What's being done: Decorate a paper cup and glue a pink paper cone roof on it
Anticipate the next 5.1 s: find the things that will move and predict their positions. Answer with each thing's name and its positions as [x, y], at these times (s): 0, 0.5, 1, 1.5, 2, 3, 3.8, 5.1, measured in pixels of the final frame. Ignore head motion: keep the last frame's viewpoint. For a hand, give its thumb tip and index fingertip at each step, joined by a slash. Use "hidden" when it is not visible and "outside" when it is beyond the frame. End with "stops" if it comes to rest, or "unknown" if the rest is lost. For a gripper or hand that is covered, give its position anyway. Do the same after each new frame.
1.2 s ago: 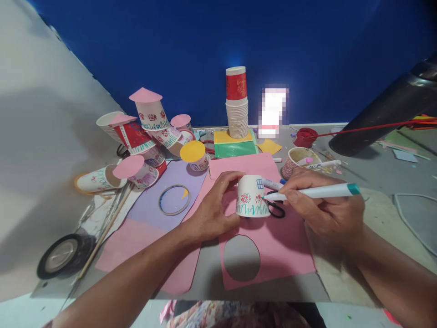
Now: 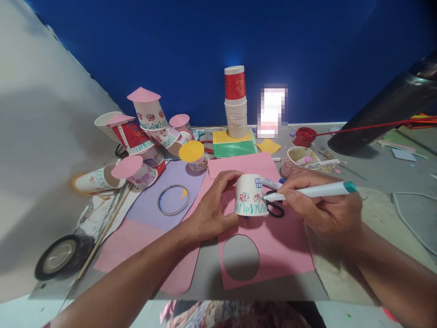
white marker with teal end: [311, 192] [315, 191] [312, 194] [312, 193] [312, 193] [311, 198] [309, 201] [312, 196]
right hand: [284, 190]/[280, 199] [287, 188]/[282, 199] [283, 192]/[279, 202] [283, 190]/[281, 202] [284, 190]/[282, 201] [280, 196]/[275, 204] [280, 200]/[276, 209] [284, 194]/[282, 209]

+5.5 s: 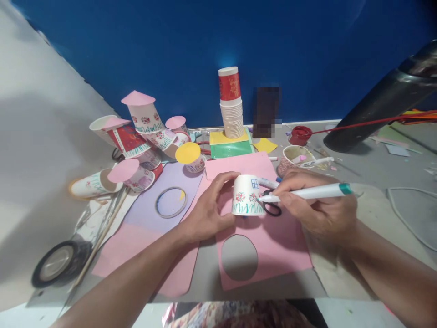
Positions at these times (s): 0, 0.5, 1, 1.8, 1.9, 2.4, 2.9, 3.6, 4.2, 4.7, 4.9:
white marker with teal end: [307, 193] [306, 195] [294, 179] [267, 184] [272, 176] [302, 191] [292, 196] [296, 193] stops
left hand: [239, 217]/[243, 179] [234, 216]/[242, 177] [240, 215]/[239, 174] [249, 222]/[243, 174] [248, 222]/[244, 175] [247, 221]/[242, 180] [245, 223]/[243, 181] stops
right hand: [279, 193]/[278, 207] [279, 193]/[274, 203] [272, 189]/[269, 172] [256, 215]/[248, 177] [259, 207]/[253, 170] [276, 192]/[272, 195] [269, 198]/[265, 204] [273, 194]/[267, 199] [271, 195]/[267, 203] [273, 192]/[270, 201] [273, 191]/[270, 200]

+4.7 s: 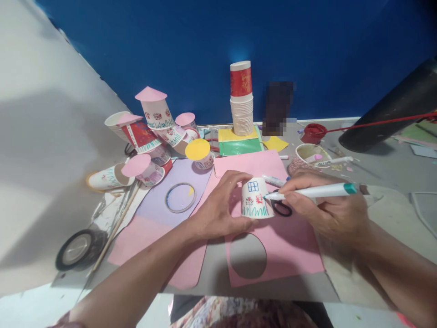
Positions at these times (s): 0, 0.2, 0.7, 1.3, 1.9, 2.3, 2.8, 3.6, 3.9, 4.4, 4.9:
white marker with teal end: [311, 192] [312, 191] [312, 191] [309, 193] [310, 193] [313, 193] [313, 197] [311, 198] [311, 198] [307, 200] [306, 200]
left hand: [250, 221]/[254, 181] [252, 222]/[255, 181] [253, 223]/[255, 181] [258, 225]/[259, 181] [255, 225]/[259, 181] [255, 225]/[259, 181] [254, 224]/[259, 182] [255, 224]/[257, 182] [254, 223]/[258, 182] [258, 226]/[259, 182] [260, 227]/[261, 183]
right hand: [286, 191]/[283, 200] [286, 190]/[283, 198] [287, 190]/[282, 197] [283, 192]/[279, 197] [285, 192]/[280, 197] [287, 193]/[281, 200] [288, 195]/[282, 206] [286, 197]/[282, 207] [286, 197]/[280, 208] [283, 199]/[279, 211] [282, 199]/[278, 210]

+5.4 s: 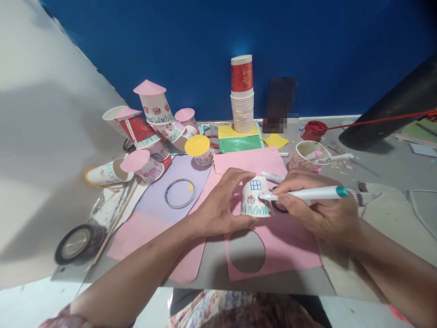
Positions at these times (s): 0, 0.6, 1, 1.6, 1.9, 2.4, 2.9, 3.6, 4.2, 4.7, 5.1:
white paper cup with drawn flowers, grass and window: [256, 197] [258, 194] [258, 193] [257, 194] [257, 192] [241, 174] [232, 168] [234, 166] [233, 135] [249, 137] [244, 145]
white marker with teal end: [305, 194] [326, 184] [321, 188] [316, 193] [332, 185] [290, 186] [271, 184] [272, 183] [268, 186] [263, 186] [255, 195]
left hand: [259, 222]/[261, 179] [254, 218]/[255, 175] [245, 214]/[253, 174] [246, 214]/[254, 175] [248, 213]/[252, 174] [244, 189]/[237, 159] [232, 177]/[232, 155] [225, 176]/[225, 147] [232, 154]/[224, 123] [239, 153]/[243, 122] [243, 156]/[242, 131]
right hand: [281, 193]/[276, 202] [294, 181]/[286, 184] [289, 185]/[286, 196] [284, 190]/[280, 200] [294, 183]/[288, 183] [272, 180]/[264, 173] [274, 186]/[253, 174] [273, 184]/[252, 172] [263, 188]/[252, 173] [259, 187]/[250, 181] [262, 189]/[248, 180]

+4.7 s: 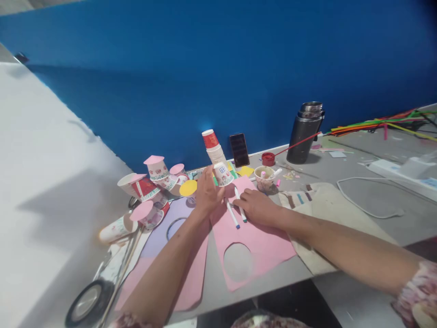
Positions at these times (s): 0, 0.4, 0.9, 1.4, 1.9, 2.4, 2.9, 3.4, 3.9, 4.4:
white paper cup with drawn flowers, grass and window: [223, 174] [222, 180] [235, 188] [233, 186] [222, 192] [212, 189] [216, 193] [216, 193] [217, 193] [224, 193]
white marker with teal end: [240, 205] [235, 213] stops
left hand: [220, 187]/[216, 166] [224, 188]/[218, 171] [237, 198]/[234, 171] [234, 201]/[236, 169] [225, 202]/[218, 182] [216, 198]/[205, 180] [218, 201]/[209, 183] [219, 201]/[209, 184] [218, 205]/[210, 184] [224, 208]/[213, 179]
right hand: [241, 208]/[235, 206] [244, 210]/[233, 205] [244, 197]/[236, 174] [238, 197]/[236, 174] [242, 188]/[238, 180] [224, 195]/[225, 200] [233, 202]/[236, 206] [231, 209]/[236, 215] [233, 201]/[233, 194] [230, 205]/[223, 182]

